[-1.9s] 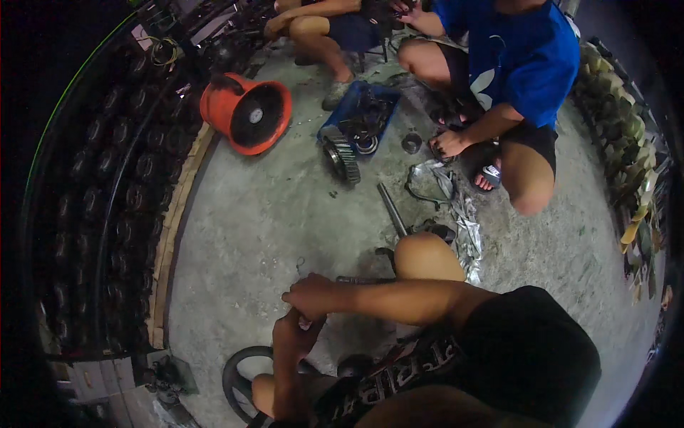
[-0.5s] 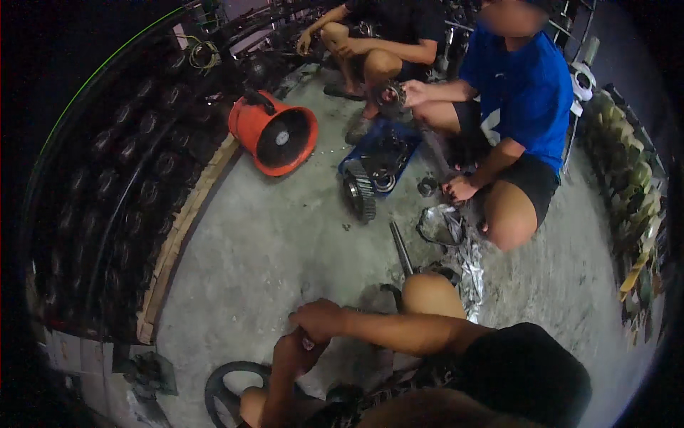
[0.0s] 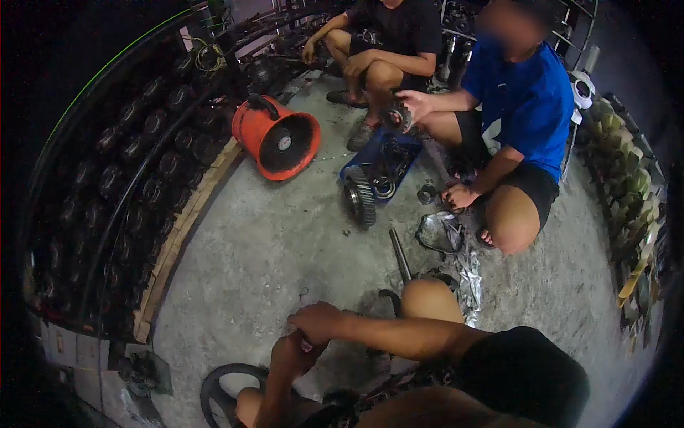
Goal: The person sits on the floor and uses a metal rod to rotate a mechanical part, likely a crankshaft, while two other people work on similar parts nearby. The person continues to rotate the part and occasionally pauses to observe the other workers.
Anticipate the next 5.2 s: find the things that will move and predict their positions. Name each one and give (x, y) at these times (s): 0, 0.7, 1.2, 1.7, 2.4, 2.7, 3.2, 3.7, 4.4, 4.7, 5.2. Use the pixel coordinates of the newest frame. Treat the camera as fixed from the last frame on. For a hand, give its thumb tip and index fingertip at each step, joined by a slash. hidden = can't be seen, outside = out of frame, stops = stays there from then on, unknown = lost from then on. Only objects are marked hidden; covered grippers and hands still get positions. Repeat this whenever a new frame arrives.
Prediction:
left hand: (325, 345)/(308, 338) (321, 333)/(313, 326) (326, 323)/(317, 317) (320, 329)/(314, 323) (315, 335)/(305, 326) stops
right hand: (309, 344)/(298, 324) (301, 328)/(293, 313) (308, 320)/(297, 302) (306, 324)/(297, 309) (300, 339)/(289, 318) stops

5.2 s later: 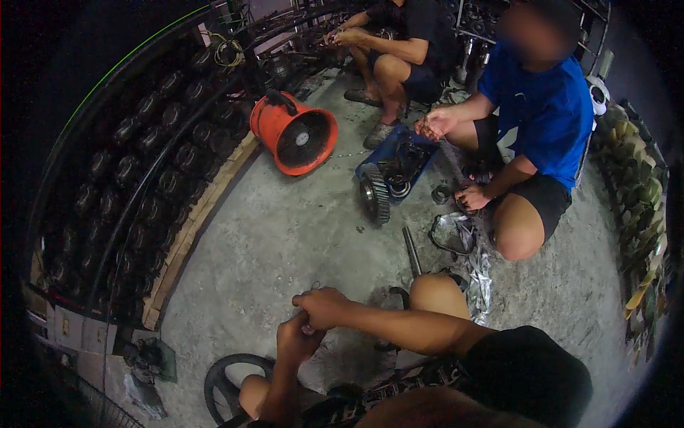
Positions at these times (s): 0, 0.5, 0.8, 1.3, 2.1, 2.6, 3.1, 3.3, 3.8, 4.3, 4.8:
left hand: (326, 326)/(314, 314) (326, 327)/(314, 316) (326, 326)/(315, 315) (325, 327)/(313, 319) (323, 329)/(314, 314) (325, 336)/(315, 319) (312, 335)/(301, 314) (326, 335)/(319, 316) (350, 330)/(348, 313) (380, 328)/(382, 311) (391, 321)/(392, 303)
right hand: (309, 329)/(304, 309) (310, 331)/(302, 308) (309, 331)/(302, 308) (309, 330)/(301, 309) (308, 329)/(300, 309) (313, 336)/(300, 312) (334, 336)/(327, 305) (353, 352)/(346, 320) (382, 369)/(385, 337) (402, 377)/(411, 351) (427, 376)/(439, 350)

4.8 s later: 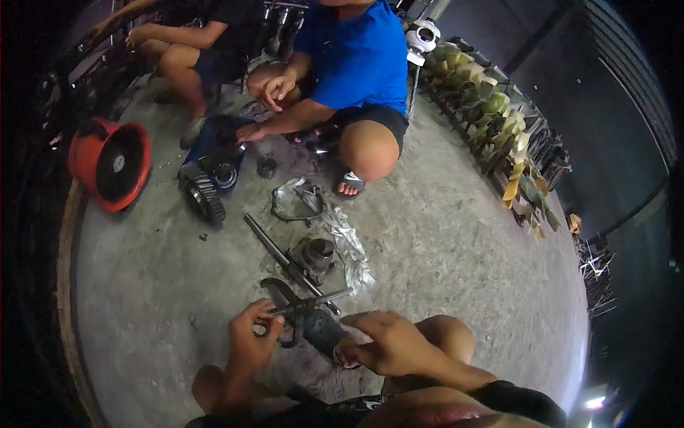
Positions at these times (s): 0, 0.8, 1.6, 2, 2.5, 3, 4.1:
metal rod with shift fork: (297, 306) (294, 310) (297, 307) (283, 311) (272, 314) (270, 316) (269, 319)
left hand: (280, 319)/(269, 301) (255, 306)/(241, 292) (258, 302)/(238, 293) (232, 301)/(215, 301) (219, 304)/(205, 307) (218, 304)/(206, 309) (221, 312)/(207, 314)
right hand: (352, 353)/(345, 323) (363, 393)/(334, 366) (367, 382)/(340, 351) (369, 385)/(343, 350) (377, 388)/(354, 352) (378, 389)/(349, 350) (364, 378)/(339, 338)

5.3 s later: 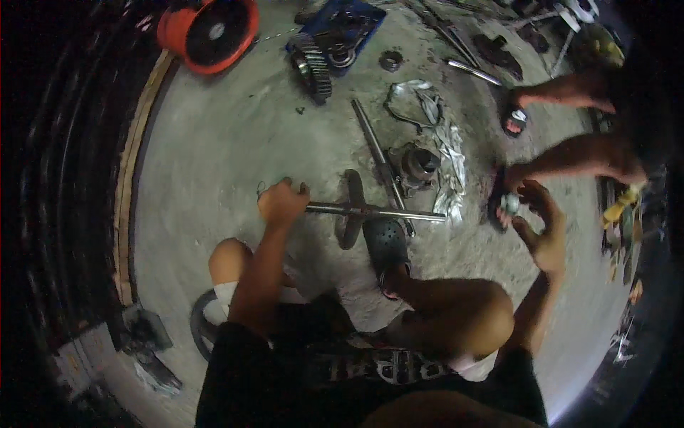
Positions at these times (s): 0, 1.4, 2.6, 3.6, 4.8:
metal rod with shift fork: (355, 211) (335, 215) (335, 213) (339, 215) (340, 219)
left hand: (303, 184)/(289, 187) (278, 194)/(270, 190) (224, 173)/(246, 166) (291, 226)/(292, 183) (290, 218)/(291, 195)
right hand: (507, 225)/(521, 186) (400, 226)/(399, 205) (400, 223)/(395, 204) (409, 223)/(403, 202) (419, 225)/(412, 206)

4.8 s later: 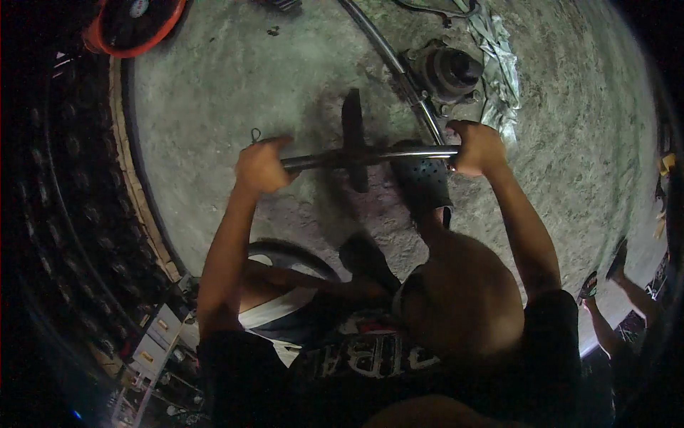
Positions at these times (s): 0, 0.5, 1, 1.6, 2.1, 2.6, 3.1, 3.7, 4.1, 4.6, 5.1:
metal rod with shift fork: (355, 157) (347, 158) (336, 159) (352, 158) (378, 154) (377, 156) (367, 156) (348, 154) (344, 153) (357, 146) (356, 144)
left hand: (293, 168)/(288, 139) (286, 167)/(282, 139) (283, 163)/(270, 111) (287, 165)/(276, 115) (315, 169)/(300, 115) (313, 171)/(299, 117) (301, 167)/(288, 127) (291, 163)/(282, 136) (288, 163)/(278, 137) (297, 162)/(285, 133) (298, 162)/(286, 133)
right hand: (461, 156)/(451, 127) (455, 159)/(447, 124) (435, 167)/(433, 126) (456, 158)/(451, 123) (456, 147)/(456, 122) (456, 148)/(455, 123) (449, 160)/(454, 126) (457, 167)/(452, 142) (451, 167)/(451, 151) (454, 158)/(449, 134) (448, 156)/(447, 129)

